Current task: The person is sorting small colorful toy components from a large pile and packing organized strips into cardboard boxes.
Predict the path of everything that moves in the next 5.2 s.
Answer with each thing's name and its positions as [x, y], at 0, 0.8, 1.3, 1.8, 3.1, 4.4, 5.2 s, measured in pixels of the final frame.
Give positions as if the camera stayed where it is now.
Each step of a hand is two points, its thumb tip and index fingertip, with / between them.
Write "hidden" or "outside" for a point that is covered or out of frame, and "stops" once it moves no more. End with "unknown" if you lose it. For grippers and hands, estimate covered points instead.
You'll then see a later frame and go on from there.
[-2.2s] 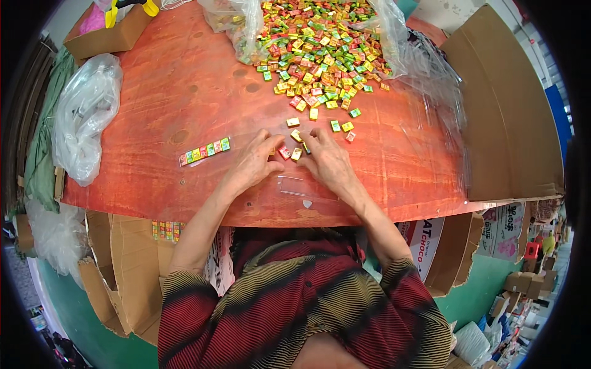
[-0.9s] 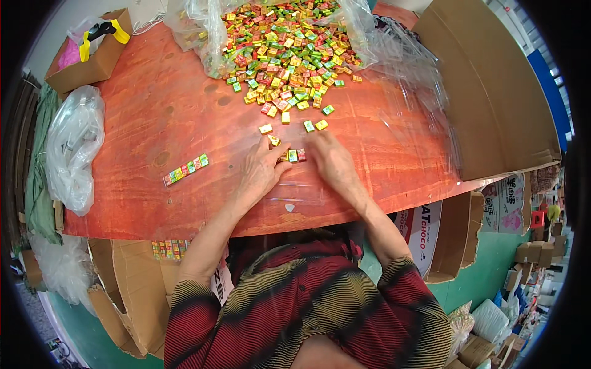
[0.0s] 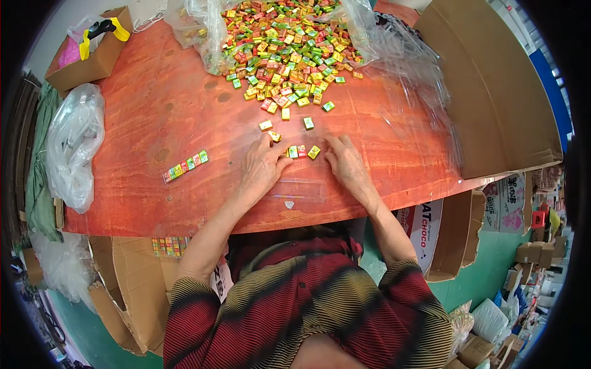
clear plastic tray: [297, 190] [297, 190] [289, 189] [270, 185] [207, 191] [207, 191] [182, 176]
clear plastic tray: hidden hidden hidden hidden [396, 139] [290, 182] [289, 184]
clear plastic tray: hidden hidden hidden hidden hidden [356, 159] [370, 161]
small red block: [302, 151] [301, 154] [299, 189] hidden [220, 187] [220, 187] hidden
small yellow block: [314, 152] [309, 174] [306, 190] [289, 184] [200, 167] stops
small green block: [294, 152] [294, 154] [292, 188] hidden [213, 189] [213, 189] hidden
left hand: [291, 163]/[290, 146] [287, 165]/[289, 151] [287, 218]/[276, 185] [292, 221]/[286, 184] [329, 189]/[327, 163] [282, 200]/[279, 181] [213, 173]/[195, 150]
right hand: [327, 157]/[328, 140] [310, 161]/[306, 150] [309, 222]/[313, 191] [298, 219]/[298, 190] [396, 141]/[406, 133] [349, 176]/[346, 155] [351, 156]/[357, 138]

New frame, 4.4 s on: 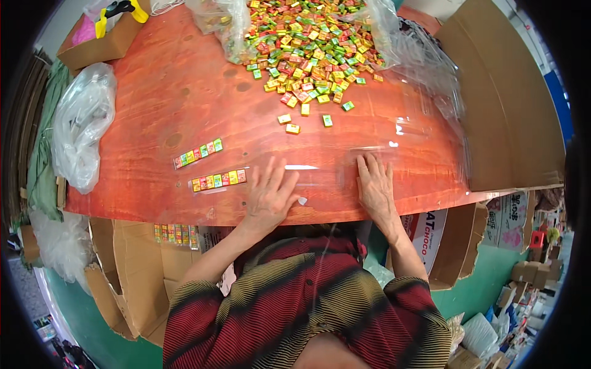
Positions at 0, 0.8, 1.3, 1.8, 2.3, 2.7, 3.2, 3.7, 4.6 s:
clear plastic tray: [219, 181] [194, 163] stops
clear plastic tray: [371, 161] [385, 165] stops
small yellow block: [293, 128] [293, 128] [293, 128] [288, 135] [283, 142] [280, 136] [288, 134] [291, 135] [295, 142]
left hand: [295, 195]/[293, 176] [226, 163]/[209, 138] [294, 141]/[290, 123] [290, 140]/[287, 125] [277, 145]/[281, 129] [255, 143]/[254, 127] [283, 144]/[290, 125] [284, 139]/[291, 127] [271, 123]/[272, 108]
right hand: [362, 178]/[362, 156] [366, 158]/[373, 141] [332, 130]/[332, 113] [295, 115]/[293, 107] [296, 148]/[294, 135] [309, 142]/[310, 135] [301, 146]/[298, 129] [304, 145]/[301, 133] [310, 147]/[308, 130]

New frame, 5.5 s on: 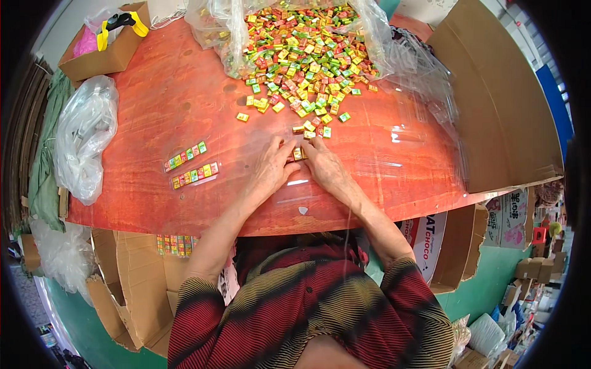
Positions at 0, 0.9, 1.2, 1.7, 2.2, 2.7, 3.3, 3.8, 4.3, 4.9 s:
small green block: [327, 132] [299, 155] [298, 155] [301, 155] [302, 154] [301, 154] [302, 154] hidden hidden [303, 154]
small red block: [319, 131] [319, 131] [320, 132] [317, 155] [318, 155] [318, 155] [318, 155] hidden hidden [320, 153]
small red block: hidden hidden hidden hidden hidden [334, 136] [335, 136] hidden hidden [328, 155]
left hand: [297, 166]/[295, 143] [289, 165]/[287, 151] [292, 165]/[292, 149] [299, 164]/[301, 149] [298, 163]/[300, 150] [297, 163]/[299, 150] [298, 162]/[300, 149] [311, 158]/[314, 145] [306, 159]/[306, 148] [302, 163]/[303, 147]
right hand: [307, 164]/[304, 148] [307, 159]/[309, 148] [317, 142]/[324, 130] [320, 160]/[325, 148] [320, 126]/[320, 122] [335, 149]/[336, 138] [337, 144]/[342, 137] [350, 142]/[355, 136] [343, 156]/[347, 150] [329, 163]/[331, 146]

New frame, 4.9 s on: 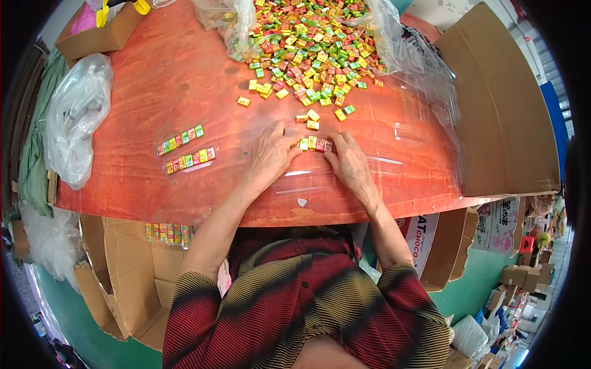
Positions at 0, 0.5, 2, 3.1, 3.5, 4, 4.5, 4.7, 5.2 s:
small green block: [304, 144] [301, 144] [302, 144] [306, 145] [309, 146] [296, 182] stops
small yellow block: [312, 142] [310, 143] [310, 143] [312, 148] [309, 162] [305, 181] stops
small red block: [320, 145] [318, 145] [318, 145] hidden hidden [314, 180] stops
small red block: [328, 147] [326, 147] [326, 147] hidden hidden [321, 180] stops
small green block: [349, 110] [349, 110] [337, 146] hidden hidden hidden hidden hidden hidden
left hand: [301, 153]/[304, 137] [298, 152]/[301, 139] [298, 152]/[303, 137] [303, 153]/[306, 137] [301, 154]/[303, 139] [290, 198]/[287, 175] [275, 192]/[276, 172] [276, 191]/[276, 175] [279, 186]/[275, 177]
right hand: [329, 155]/[332, 138] [345, 152]/[350, 136] [332, 159]/[338, 134] [319, 157]/[316, 139] [318, 156]/[317, 140] [326, 191]/[325, 171] [334, 188]/[329, 174] stops

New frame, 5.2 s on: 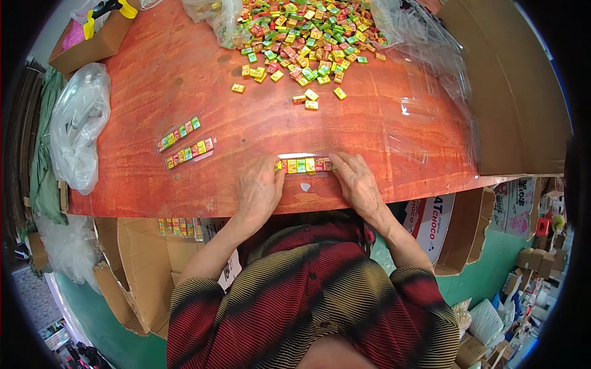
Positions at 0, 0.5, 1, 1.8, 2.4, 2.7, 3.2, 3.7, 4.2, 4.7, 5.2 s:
clear plastic tray: [306, 165] [306, 165] [305, 162] [304, 161] [305, 160] [310, 162] [310, 160] [277, 171] [207, 167] [197, 162] [192, 165]
clear plastic tray: [407, 149] [407, 149] [407, 149] [407, 149] [407, 149] [407, 149] [407, 149] [407, 149] [407, 149] [395, 154] [327, 176]
small green block: [301, 165] [301, 165] [298, 163] hidden hidden [303, 164] [302, 161] [271, 173] hidden hidden hidden
small yellow block: [310, 165] [310, 164] [307, 161] hidden hidden [312, 162] [311, 160] [279, 170] hidden hidden hidden
small red block: [319, 164] [320, 164] [316, 160] hidden hidden [320, 161] [320, 160] [288, 168] hidden hidden hidden
small red block: [327, 164] [328, 164] [324, 159] hidden hidden [329, 159] [328, 158] [296, 165] hidden hidden hidden
small green block: hidden hidden hidden hidden hidden [336, 158] [337, 157] [303, 164] [256, 158] [215, 154] [213, 155]
small yellow block: [279, 165] [276, 164] [274, 164] [277, 161] [276, 161] [275, 163] [263, 135] [261, 125] stops
left hand: [283, 172]/[278, 162] [282, 170]/[275, 162] [280, 169]/[273, 162] [286, 165]/[283, 157] [288, 165]/[284, 156] [280, 168]/[279, 159] [262, 136]/[265, 130] [264, 133]/[257, 123] [228, 162]/[211, 134] [207, 152]/[192, 126] [276, 197]/[251, 161]
right hand: [339, 173]/[335, 155] [340, 175]/[334, 158] [327, 190]/[329, 159] [319, 165]/[320, 157] [324, 182]/[316, 161] [336, 170]/[334, 146] [349, 159]/[349, 138] [311, 175]/[307, 156] [287, 173]/[282, 156] [391, 164]/[395, 150] [334, 193]/[329, 180]

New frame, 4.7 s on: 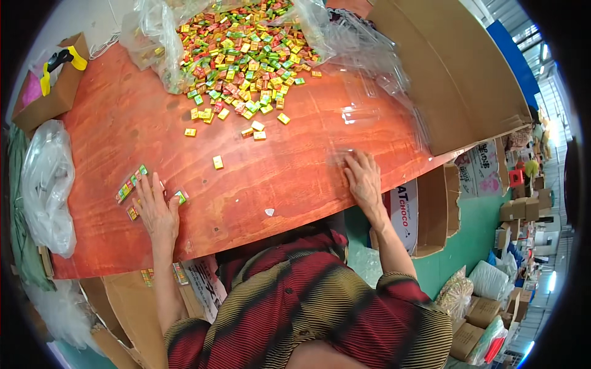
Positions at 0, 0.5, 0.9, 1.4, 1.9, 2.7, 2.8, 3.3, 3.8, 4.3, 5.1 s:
clear plastic tray: [349, 161] [293, 195] [300, 186] [246, 212] [250, 207] [254, 187] [253, 187] [259, 192] stops
left hand: [173, 196]/[154, 173] [246, 227]/[216, 198] [259, 219]/[227, 197] [224, 229]/[192, 210] [207, 230]/[181, 209] [258, 217]/[237, 190] [245, 202]/[228, 179] [223, 126]/[209, 111] [232, 143]/[221, 128] [238, 149]/[232, 138] [228, 155]/[225, 147]
right hand: [348, 171]/[348, 157] [300, 211]/[292, 200] [309, 203]/[299, 185] [257, 234]/[247, 214] [262, 229]/[252, 208] [267, 215]/[260, 188] [265, 197]/[257, 173] [224, 145]/[217, 126] [242, 124]/[235, 116] [261, 124]/[258, 118] [244, 156]/[241, 150]

